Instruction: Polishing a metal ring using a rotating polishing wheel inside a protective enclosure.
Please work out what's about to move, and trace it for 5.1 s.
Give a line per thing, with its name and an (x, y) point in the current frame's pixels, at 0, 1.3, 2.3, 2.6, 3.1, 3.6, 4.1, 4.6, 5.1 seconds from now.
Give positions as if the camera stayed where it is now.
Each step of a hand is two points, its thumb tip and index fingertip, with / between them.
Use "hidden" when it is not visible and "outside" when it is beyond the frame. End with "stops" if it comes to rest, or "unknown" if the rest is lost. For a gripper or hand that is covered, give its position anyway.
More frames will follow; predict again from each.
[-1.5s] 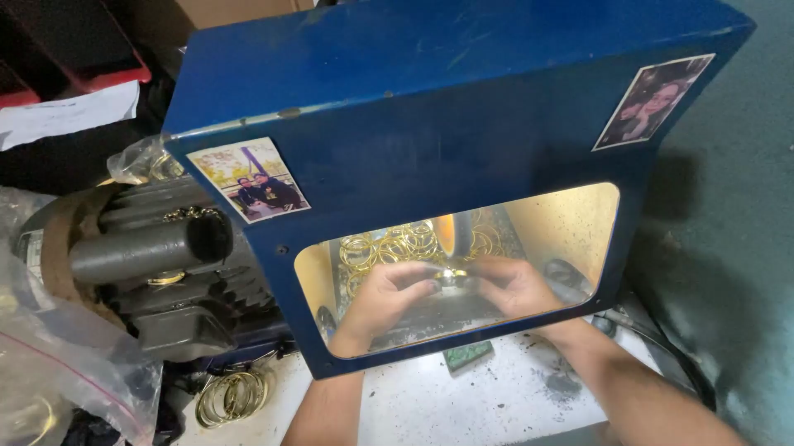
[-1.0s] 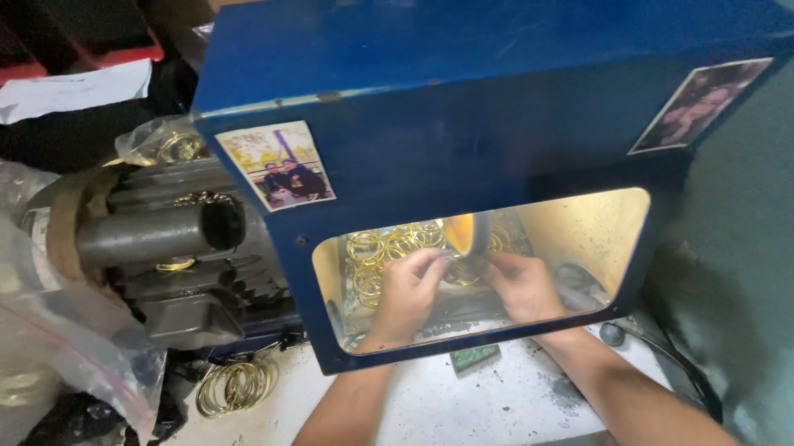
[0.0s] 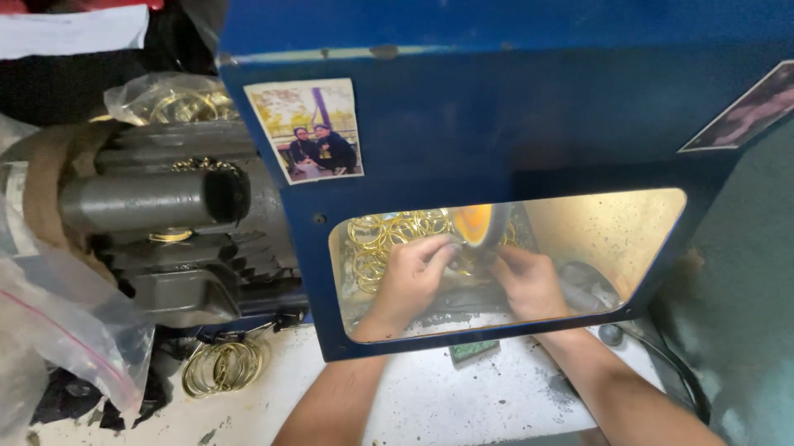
gold metal bangle: (471, 260) (479, 263) (452, 265) (440, 260) (438, 258) (436, 259) (471, 261) stops
green polishing compound block: (473, 349) (473, 349) (473, 349) (472, 320) (471, 271) (470, 316) (472, 324) stops
left hand: (459, 247)/(467, 248) (459, 260)/(469, 257) (447, 269)/(450, 259) (439, 261)/(438, 256) (437, 259)/(437, 250) (435, 260)/(438, 247) (452, 262)/(459, 250) (455, 251)/(464, 249) (449, 252)/(455, 247)
right hand: (479, 257)/(473, 257) (492, 271)/(486, 262) (480, 297)/(481, 252) (462, 342)/(471, 330) (465, 258)/(459, 253) (462, 330)/(459, 296) (488, 274)/(476, 254) (488, 265)/(478, 249) (473, 262)/(466, 253)

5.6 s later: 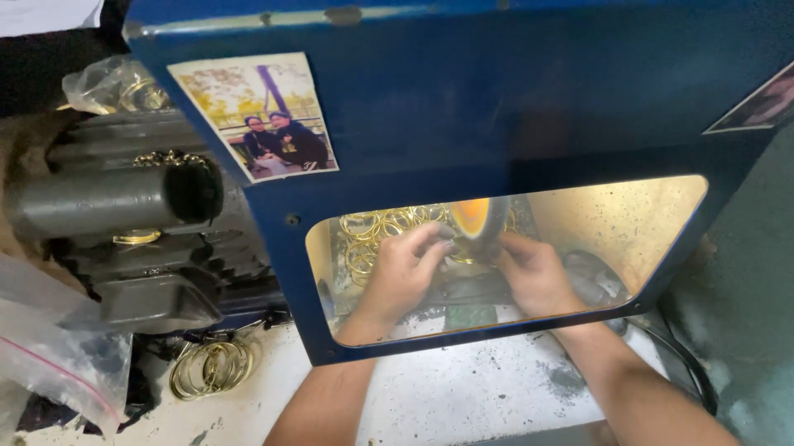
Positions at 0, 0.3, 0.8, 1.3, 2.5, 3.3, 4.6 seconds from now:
gold metal bangle: (470, 250) (468, 250) (470, 260) (468, 251) (467, 261) (481, 256) (485, 261)
left hand: (448, 243)/(457, 232) (446, 243)/(456, 231) (452, 262)/(464, 235) (451, 244)/(461, 235) (450, 255)/(453, 239) (467, 255)/(459, 274) (472, 272)/(478, 294)
right hand: (486, 252)/(474, 243) (490, 253)/(476, 244) (484, 270)/(478, 259) (484, 258)/(474, 254) (481, 274)/(471, 266) (475, 271)/(465, 267) (479, 265)/(475, 261)

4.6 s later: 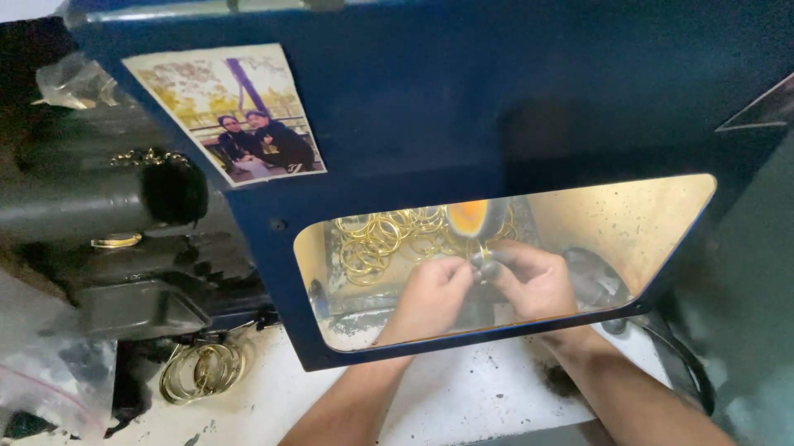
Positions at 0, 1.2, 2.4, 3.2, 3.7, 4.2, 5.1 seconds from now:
gold metal bangle: (483, 258) (480, 258) (477, 264) (467, 274) (470, 266) (467, 250) (467, 269)
left hand: (469, 269)/(474, 290) (467, 273)/(476, 290) (461, 268)/(455, 285) (456, 284)/(455, 270) (457, 279)/(462, 259) (446, 239)/(452, 234) (463, 256)/(462, 248)
right hand: (476, 262)/(472, 258) (473, 263)/(471, 257) (481, 290)/(475, 285) (489, 278)/(472, 272) (492, 276)/(478, 268) (486, 251)/(480, 235) (477, 290)/(466, 274)

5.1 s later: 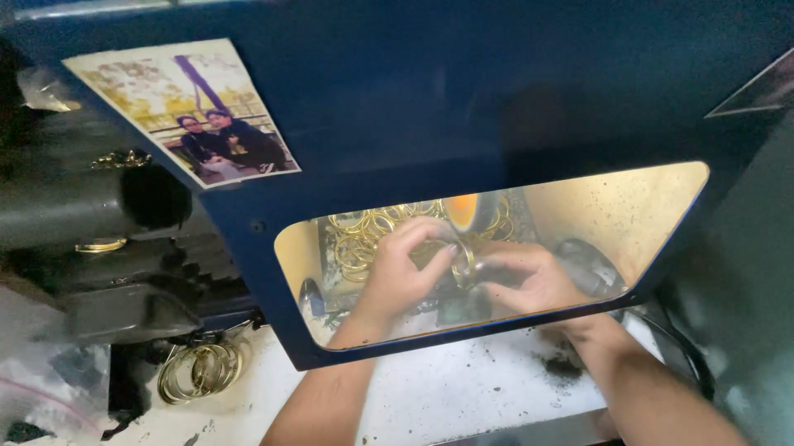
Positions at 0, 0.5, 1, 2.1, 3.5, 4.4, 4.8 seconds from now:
gold metal bangle: (463, 264) (470, 255) (466, 253) (469, 254) (463, 270) (463, 323) (460, 324)
left hand: (458, 251)/(457, 243) (461, 244)/(448, 234) (457, 247)/(432, 253) (460, 247)/(436, 244) (444, 276)/(447, 260) (460, 327)/(468, 307) (457, 334)/(468, 317)
right hand: (473, 285)/(461, 269) (476, 276)/(473, 263) (464, 260)/(466, 249) (470, 252)/(471, 249) (486, 276)/(475, 266) (479, 347)/(484, 358) (478, 346)/(490, 353)

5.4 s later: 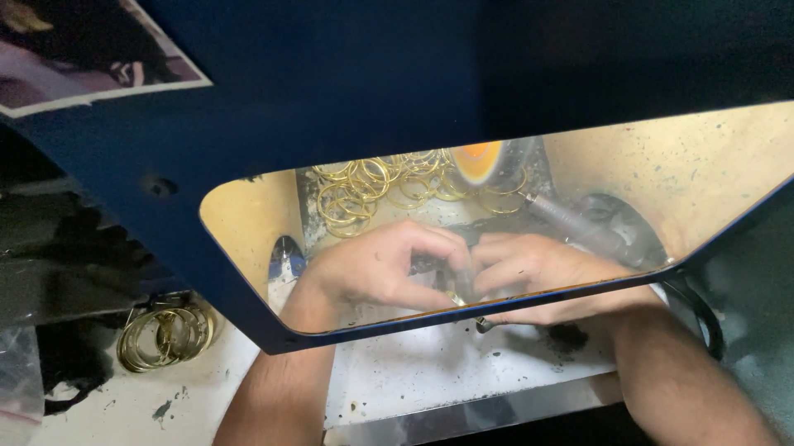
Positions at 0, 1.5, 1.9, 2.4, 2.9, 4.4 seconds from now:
gold metal bangle: (460, 295) (479, 201) (463, 195) (469, 214) (460, 190) (464, 196)
left hand: (458, 309)/(471, 291) (463, 204)/(464, 196) (445, 185)/(452, 183) (445, 211)/(457, 200) (431, 184)/(445, 173) (448, 182)/(454, 168)
right hand: (485, 310)/(467, 313) (494, 204)/(490, 187) (477, 193)/(473, 173) (495, 214)/(494, 209) (484, 191)/(476, 173) (484, 182)/(469, 186)

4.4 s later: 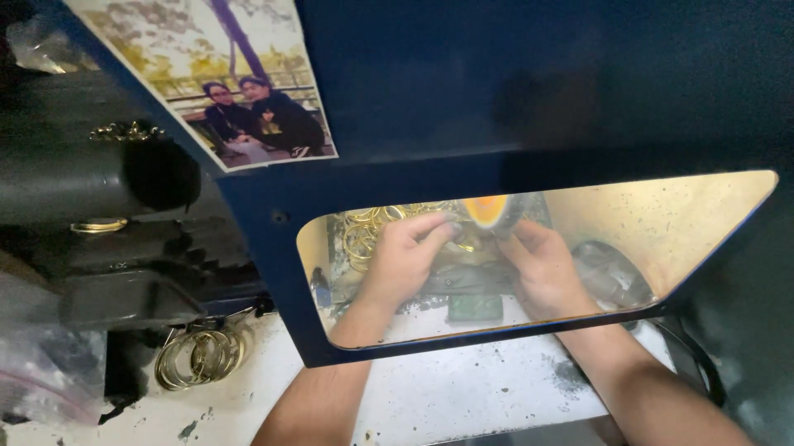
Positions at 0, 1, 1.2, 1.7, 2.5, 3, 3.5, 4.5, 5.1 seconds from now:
left hand: (459, 227)/(464, 214) (452, 266)/(433, 199) (423, 243)/(423, 199) (455, 242)/(422, 187) (464, 243)/(469, 234) (448, 228)/(454, 220) (463, 234)/(465, 223) (452, 230)/(462, 226) (483, 269)/(476, 239)
right hand: (490, 227)/(477, 231) (492, 255)/(491, 237) (495, 253)/(490, 238) (489, 240)/(484, 232) (495, 249)/(493, 233) (487, 241)/(480, 230) (504, 235)/(496, 220) (489, 238)/(480, 239) (469, 264)/(476, 252)

